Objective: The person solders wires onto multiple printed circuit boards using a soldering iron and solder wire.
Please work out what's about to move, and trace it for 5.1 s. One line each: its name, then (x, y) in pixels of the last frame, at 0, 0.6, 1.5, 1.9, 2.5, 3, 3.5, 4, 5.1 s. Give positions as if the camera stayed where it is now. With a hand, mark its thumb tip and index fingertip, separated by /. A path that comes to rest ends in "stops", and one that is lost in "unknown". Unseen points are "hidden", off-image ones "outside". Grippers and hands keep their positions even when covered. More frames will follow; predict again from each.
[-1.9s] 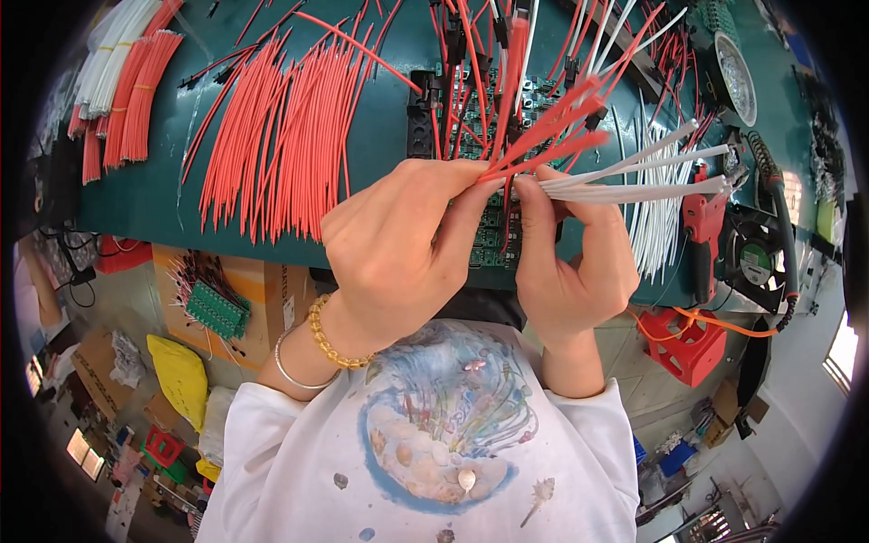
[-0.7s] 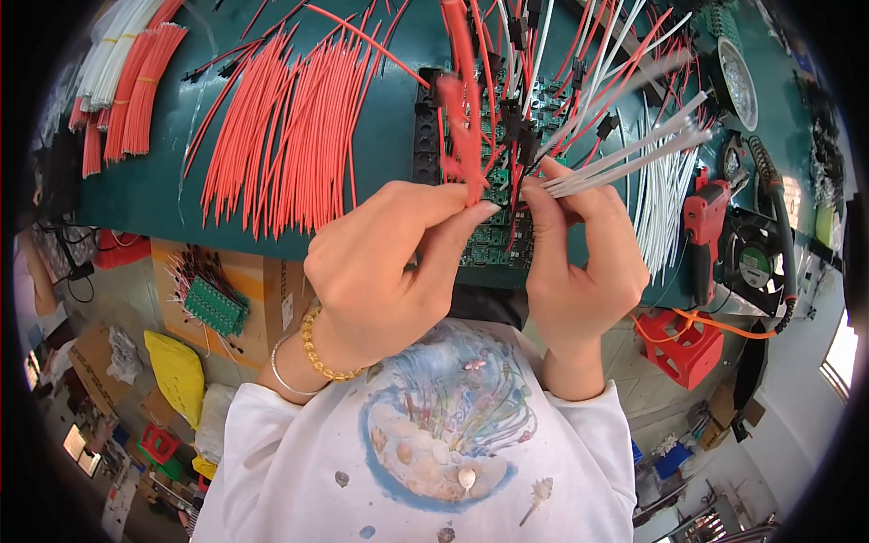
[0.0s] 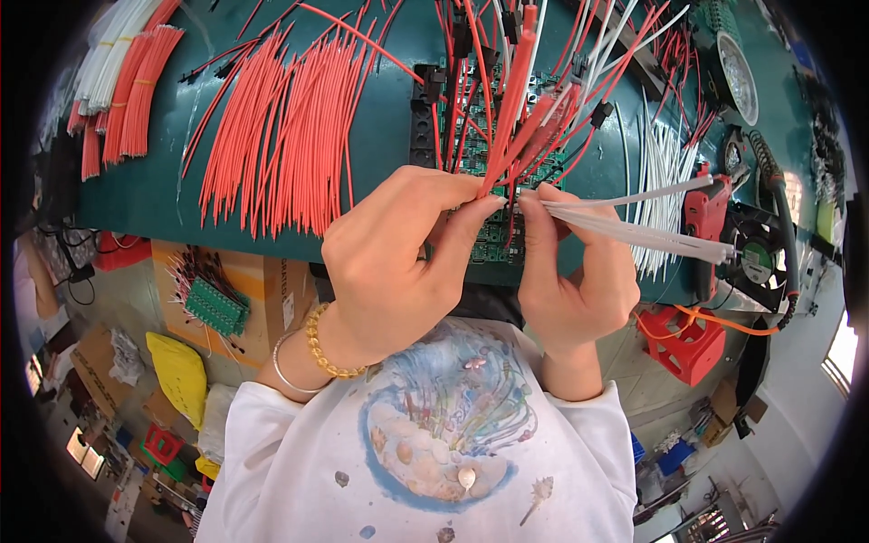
bunch of red wires: (519, 133) (413, 220) (525, 135) (486, 147) (539, 187) (531, 158) (553, 167) (511, 152) (529, 176)
bunch of white wires: (627, 228) (630, 214) (627, 215) (636, 194) (620, 309) (610, 304) (611, 199) (654, 243) (606, 307)
left hand: (480, 201)/(468, 188) (467, 229)/(455, 215) (477, 203)/(471, 188) (460, 230)/(452, 216) (473, 225)/(470, 212) (483, 223)/(474, 216) (479, 222)/(475, 212) (472, 231)/(466, 223) (480, 240)/(473, 232)
right hand: (524, 198)/(549, 197) (521, 200)/(550, 196) (516, 196)/(546, 198) (529, 201)/(559, 193) (511, 241)/(537, 232) (521, 225)/(542, 219) (511, 223)/(539, 208) (543, 243)/(568, 244) (510, 248)/(540, 243)

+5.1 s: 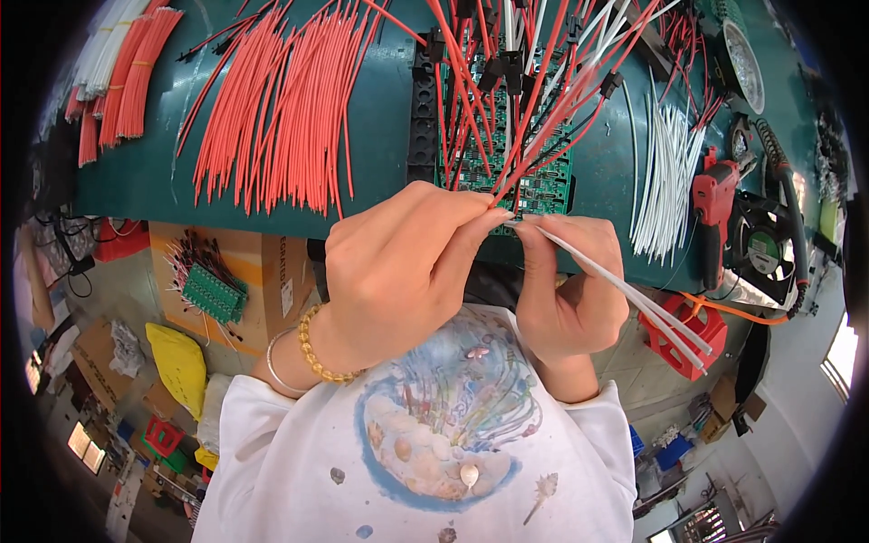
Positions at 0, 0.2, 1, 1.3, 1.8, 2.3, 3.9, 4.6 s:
bunch of red wires: (536, 143) (518, 134) hidden hidden hidden hidden hidden hidden
bunch of red wires: hidden hidden hidden hidden hidden (253, 135) (588, 119) (591, 105)
bunch of white wires: hidden hidden hidden hidden hidden (756, 221) (686, 154) (668, 149)
left hand: (485, 212)/(477, 202) (451, 198)/(443, 194) (294, 143)/(285, 118) (271, 132)/(249, 128) (215, 153)/(197, 152) (299, 154)/(294, 142) (540, 133)/(544, 113) (546, 130)/(547, 112)
right hand: (515, 222)/(547, 216) (513, 221)/(547, 213) (653, 180)/(674, 179) (661, 189)/(667, 199) (657, 191)/(657, 193) (746, 213)/(741, 205) (587, 150)/(607, 145) (585, 148)/(606, 144)

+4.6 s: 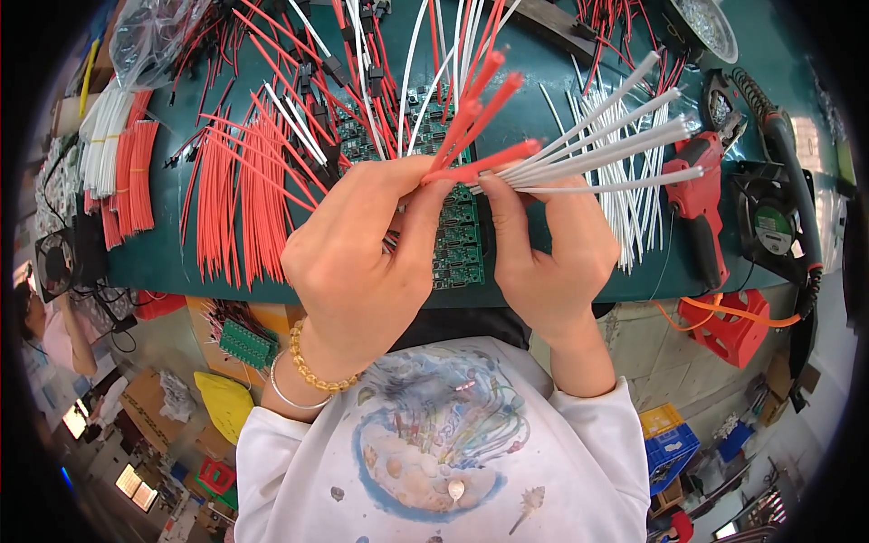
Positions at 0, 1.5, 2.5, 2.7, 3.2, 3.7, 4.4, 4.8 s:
bunch of red wires: (475, 136) (485, 135) (436, 90) (520, 128) (524, 133) (527, 135) (516, 174) (508, 165)
bunch of white wires: (591, 149) (522, 108) (610, 161) (626, 207) (601, 193) (563, 144) (598, 218) (591, 225)
left hand: (434, 179)/(423, 164) (437, 180)/(427, 166) (434, 173)/(423, 160) (444, 195)/(429, 179) (450, 199)/(439, 187) (443, 195)/(439, 181) (444, 222)/(437, 212) (445, 217)/(437, 210)
right hand: (494, 178)/(505, 170) (484, 184)/(493, 150) (494, 190)/(511, 183) (504, 207)/(519, 200) (493, 200)/(506, 192) (488, 197)/(499, 183) (493, 217)/(507, 214) (492, 217)/(504, 212)

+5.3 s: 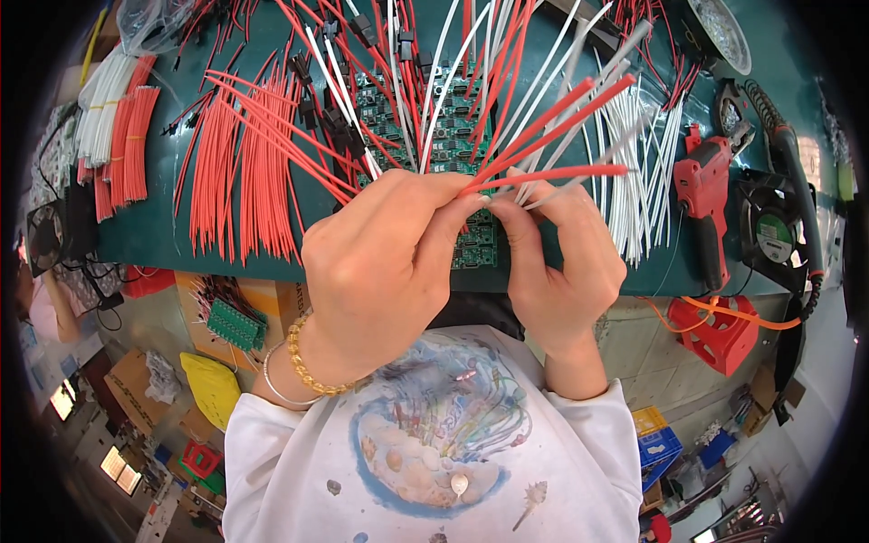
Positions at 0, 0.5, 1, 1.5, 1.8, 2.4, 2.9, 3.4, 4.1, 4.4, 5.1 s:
bunch of red wires: (543, 149) (540, 217) (519, 264) (523, 272) (516, 288) (546, 158) (567, 260) (564, 274) (547, 215) (417, 144) hidden
bunch of white wires: (577, 143) (641, 294) (632, 279) (631, 280) (625, 258) (619, 255) (625, 291) (616, 308) (610, 223) (573, 232) hidden
left hand: (461, 196)/(459, 182) (453, 228)/(451, 208) (452, 225)/(457, 204) (448, 228)/(453, 208) (446, 227)/(450, 207) (454, 238)/(451, 211) (459, 251)/(461, 231) (453, 255)/(457, 234) (471, 253)/(464, 239) (484, 248)/(464, 244) (435, 217)/(344, 101)
right hand: (506, 196)/(522, 183) (523, 239)/(550, 225) (510, 231)/(542, 215) (502, 232)/(531, 215) (499, 231)/(530, 214) (509, 230)/(534, 213) (502, 242)/(529, 231) (506, 242)/(523, 230) (501, 238)/(528, 208) (570, 233)/(597, 207) (471, 142)/(531, 74)

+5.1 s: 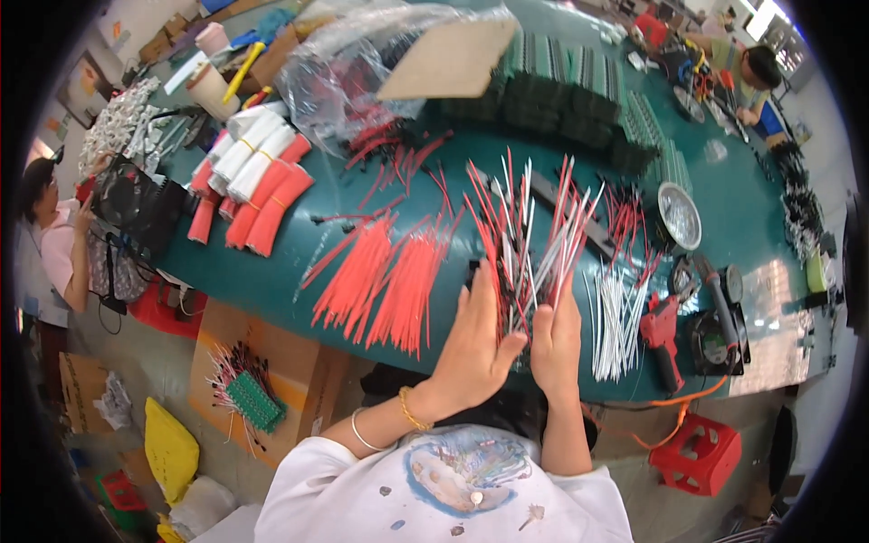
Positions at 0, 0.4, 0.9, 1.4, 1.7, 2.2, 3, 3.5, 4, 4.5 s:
green circuit board panel: (516, 312) (516, 312) (516, 312) (516, 312) hidden hidden hidden hidden hidden (510, 275)
brown cardboard sheet: (451, 61) (451, 61) (426, 21) (571, 356) (508, 317) (513, 313) (518, 300) (518, 303) (515, 310) (513, 302)
left hand: (524, 339)/(482, 270) (390, 82)/(404, 97) (385, 58)/(386, 48) (500, 420)/(502, 369) (470, 307)/(450, 318) (479, 301)/(479, 294) (494, 256)/(509, 261) (490, 265)/(529, 263) (495, 287)/(525, 280) (557, 364)/(577, 268)
right hand: (536, 306)/(566, 271) (558, 308)/(574, 272) (611, 341)/(636, 302) (626, 366)/(649, 340) (540, 312)/(583, 280) (482, 319)/(515, 271) (505, 297)/(529, 254) (502, 303)/(525, 258) (500, 312)/(529, 262) (621, 349)/(590, 280)

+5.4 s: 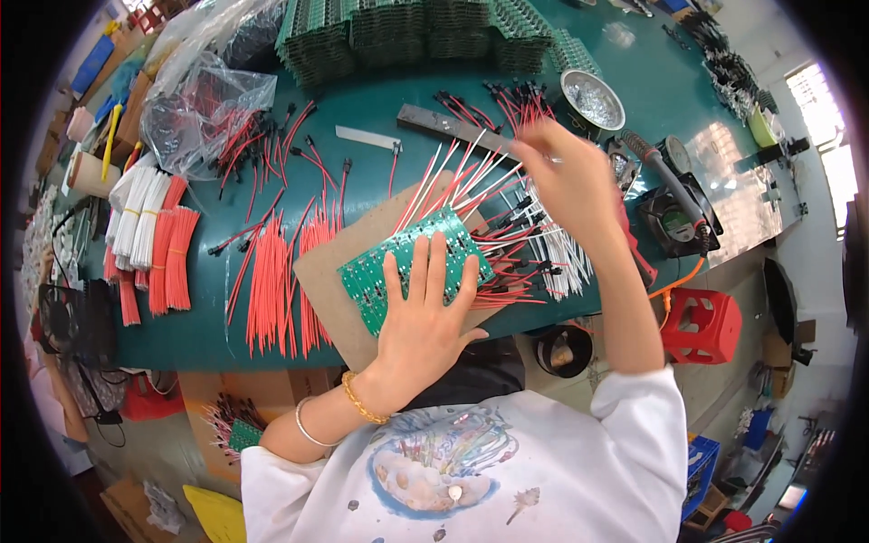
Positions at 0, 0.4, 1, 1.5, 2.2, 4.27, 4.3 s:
dark metal bar: (464, 133) (476, 92) (507, 213) (508, 205) stops
soldering iron: (665, 174) (665, 174) (665, 174) (665, 174) (665, 174) (695, 200) (690, 207)
thin solder wire: hidden hidden hidden hidden (454, 362) (412, 320) (414, 316)
left hand: (479, 335)/(475, 260) (483, 334)/(480, 258) (482, 333)/(482, 260) (486, 337)/(476, 260) (301, 334)/(336, 225) (379, 329)/(379, 316) (387, 323)/(386, 315)
right hand: (515, 158)/(526, 155) (458, 110)/(464, 98) (521, 229)/(486, 215) (529, 227)/(503, 202) (484, 370)/(486, 367) (691, 183)/(680, 185) (704, 206)/(689, 202)

